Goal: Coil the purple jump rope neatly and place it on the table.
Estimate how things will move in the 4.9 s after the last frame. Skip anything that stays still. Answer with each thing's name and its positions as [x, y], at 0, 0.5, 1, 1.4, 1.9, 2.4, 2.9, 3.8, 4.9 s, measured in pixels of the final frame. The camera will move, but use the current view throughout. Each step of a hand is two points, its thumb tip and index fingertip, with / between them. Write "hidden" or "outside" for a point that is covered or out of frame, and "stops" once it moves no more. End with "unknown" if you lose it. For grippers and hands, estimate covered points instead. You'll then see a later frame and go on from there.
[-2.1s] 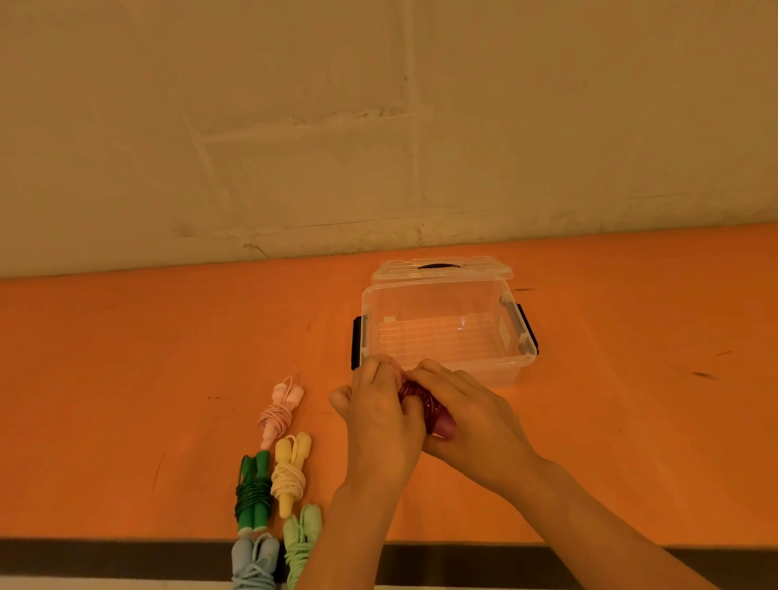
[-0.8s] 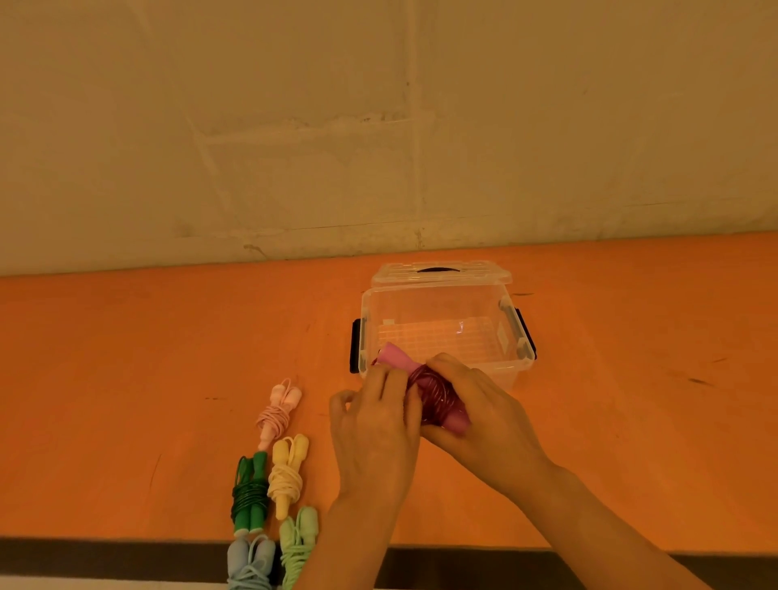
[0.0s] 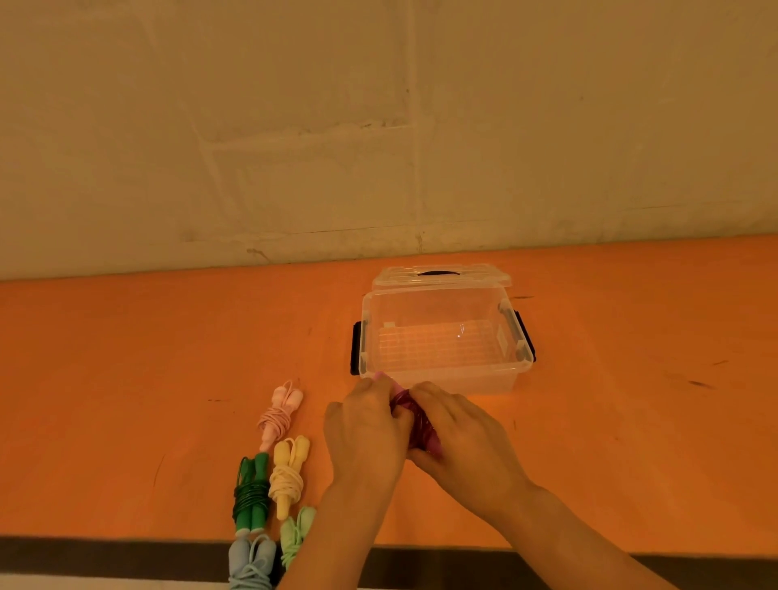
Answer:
purple jump rope: [411, 416] [417, 426] [416, 435] [415, 433] [420, 428] [419, 433] [424, 440] [436, 441] [434, 428]
left hand: [401, 400]/[400, 397] [400, 411]/[397, 398] [403, 413]/[403, 410] [394, 412]/[398, 403] [403, 404]/[404, 377] [411, 427]/[403, 419] [421, 440]/[405, 437] [420, 432]/[419, 440] [401, 397]/[407, 391]
right hand: [399, 457]/[405, 396] [407, 464]/[407, 402] [407, 470]/[407, 408] [406, 465]/[406, 404] [415, 460]/[416, 402] [414, 463]/[410, 407] [417, 469]/[413, 415] [428, 468]/[412, 409] [425, 455]/[412, 393]

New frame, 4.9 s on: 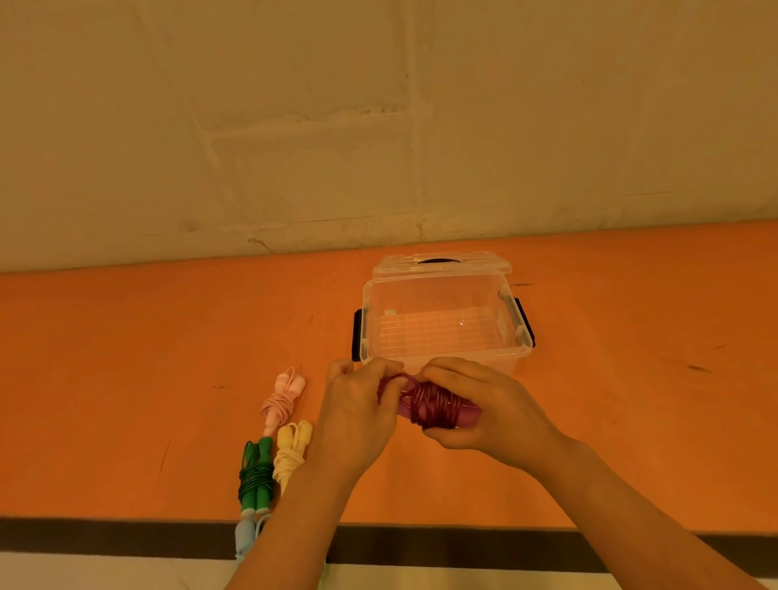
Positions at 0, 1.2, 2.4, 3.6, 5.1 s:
purple jump rope: [432, 405] [429, 390] [422, 387] [422, 388] [399, 393]
left hand: [400, 376]/[406, 371] [384, 373]/[404, 376] [369, 367]/[388, 375] [379, 369]/[400, 366] [371, 391]/[360, 358]
right hand: [423, 431]/[411, 371] [416, 434]/[427, 324] [447, 406]/[441, 363] [421, 416]/[428, 353] [389, 425]/[395, 367]

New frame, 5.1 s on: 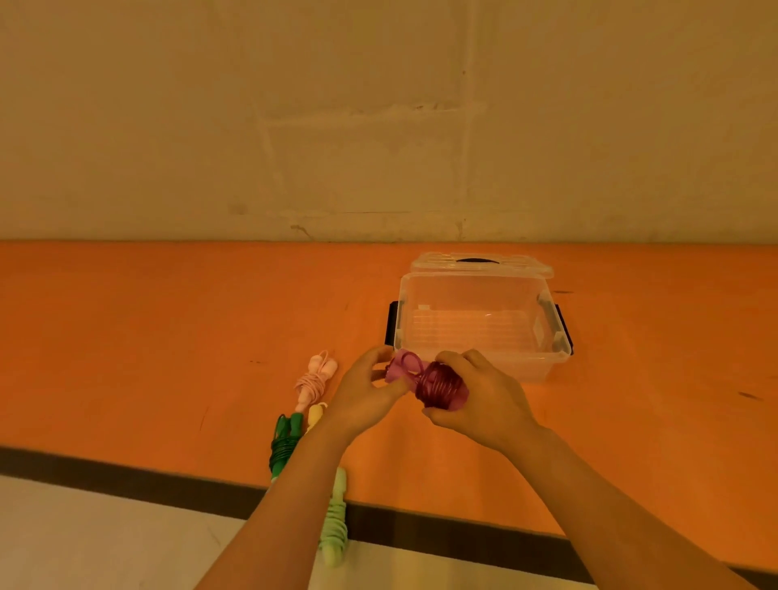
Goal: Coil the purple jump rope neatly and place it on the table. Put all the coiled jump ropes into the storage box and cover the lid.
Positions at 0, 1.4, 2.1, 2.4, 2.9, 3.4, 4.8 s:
purple jump rope: [434, 382] [358, 493] [363, 501] [364, 499] [366, 503] [383, 455] [450, 321]
light green jump rope: [334, 523] [334, 523] [331, 512] [331, 507] [334, 509] [351, 473] hidden
left hand: [407, 377]/[398, 345] [318, 510]/[313, 485] [324, 498]/[305, 501] [332, 502]/[312, 502] [334, 514]/[310, 499] [357, 466]/[329, 459] unknown
right hand: [422, 411]/[431, 356] [337, 492]/[373, 470] [364, 472]/[378, 476] [348, 486]/[370, 474] [349, 493]/[373, 482] [369, 446]/[389, 434] [441, 315]/[455, 315]

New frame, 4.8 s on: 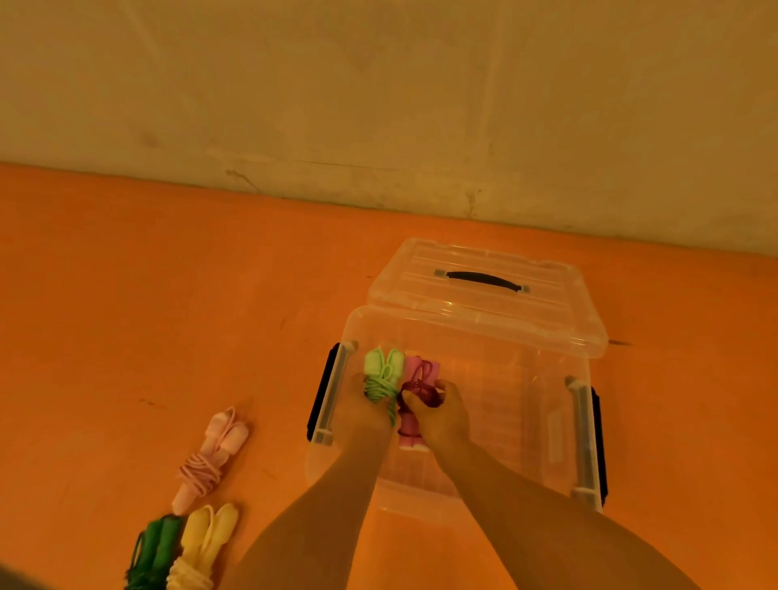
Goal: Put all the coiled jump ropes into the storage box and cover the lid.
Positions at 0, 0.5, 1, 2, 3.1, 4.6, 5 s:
purple jump rope: [419, 399] [419, 385] stops
dark green jump rope: [151, 563] [151, 563] [151, 563] [151, 563] [151, 563] outside outside
right hand: [405, 393]/[432, 382] [406, 378]/[428, 371] [402, 373]/[424, 370] [361, 413]/[382, 398] outside outside outside

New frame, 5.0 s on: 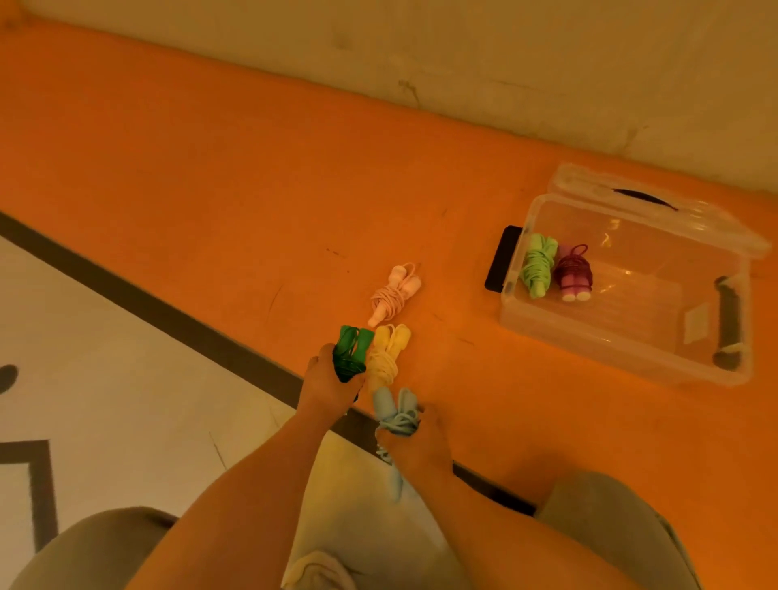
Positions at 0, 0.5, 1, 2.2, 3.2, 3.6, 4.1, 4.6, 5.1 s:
dark green jump rope: [350, 360] [508, 288] [626, 249] [621, 277] stops
light blue jump rope: [396, 429] [555, 310] [686, 266] [662, 282] [656, 288] stops
yellow jump rope: [384, 356] [384, 356] [384, 356] [384, 356] [384, 356] [384, 356] [392, 349] [391, 347] [386, 330]
pale pink jump rope: [393, 296] [393, 296] [393, 296] [393, 296] [393, 296] [393, 296] [390, 296] [390, 295] [409, 273]
left hand: [365, 375]/[337, 347] [521, 306]/[504, 281] [647, 259]/[611, 233] [626, 282]/[610, 261] [494, 295]/[482, 278] [411, 333]/[385, 305] [404, 358]/[385, 328] [394, 355]/[383, 327] [397, 338]/[380, 308]
right hand: [378, 429]/[411, 405] [532, 302]/[557, 295] [663, 261]/[684, 255] [637, 280]/[681, 277] [557, 250]/[564, 232] [433, 288]/[423, 255] [407, 296]/[376, 278] [397, 294]/[376, 278] [410, 286]/[400, 259]

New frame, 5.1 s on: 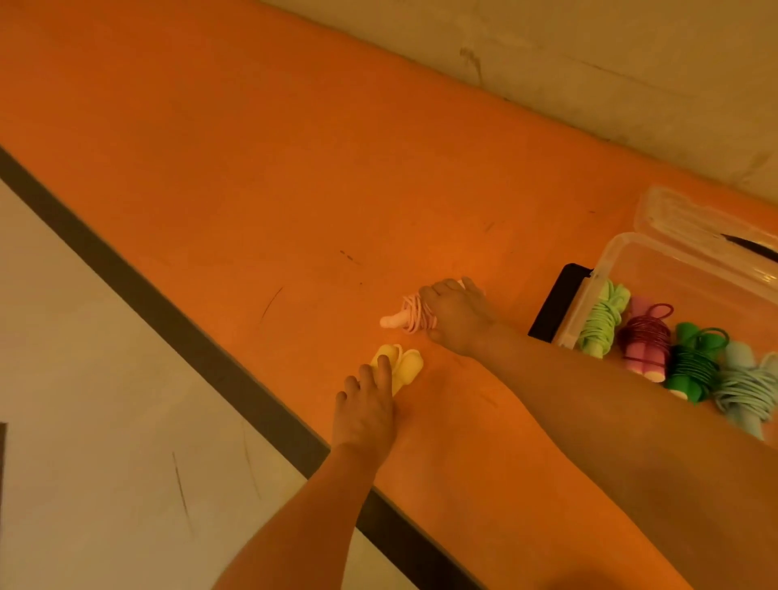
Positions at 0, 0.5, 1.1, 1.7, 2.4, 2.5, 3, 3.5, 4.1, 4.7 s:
yellow jump rope: [385, 383] [479, 310] [676, 394] [612, 404] [602, 408] [600, 409] [581, 400] stops
pale pink jump rope: [427, 310] [581, 268] [769, 437] [690, 441] [679, 449] [680, 452] [688, 461] stops
left hand: [397, 394]/[383, 351] [485, 333]/[486, 266] [677, 408]/[716, 354] [617, 407]/[654, 371] [615, 395]/[634, 373] [620, 393]/[636, 373] [667, 360]/[655, 349] outside [739, 194]/[721, 177] [703, 218]/[696, 199]
right hand: [426, 328]/[419, 289] [589, 290]/[594, 237] outside [718, 456]/[720, 417] [699, 458]/[706, 427] [703, 457]/[706, 427] [738, 412]/[737, 397] outside outside outside

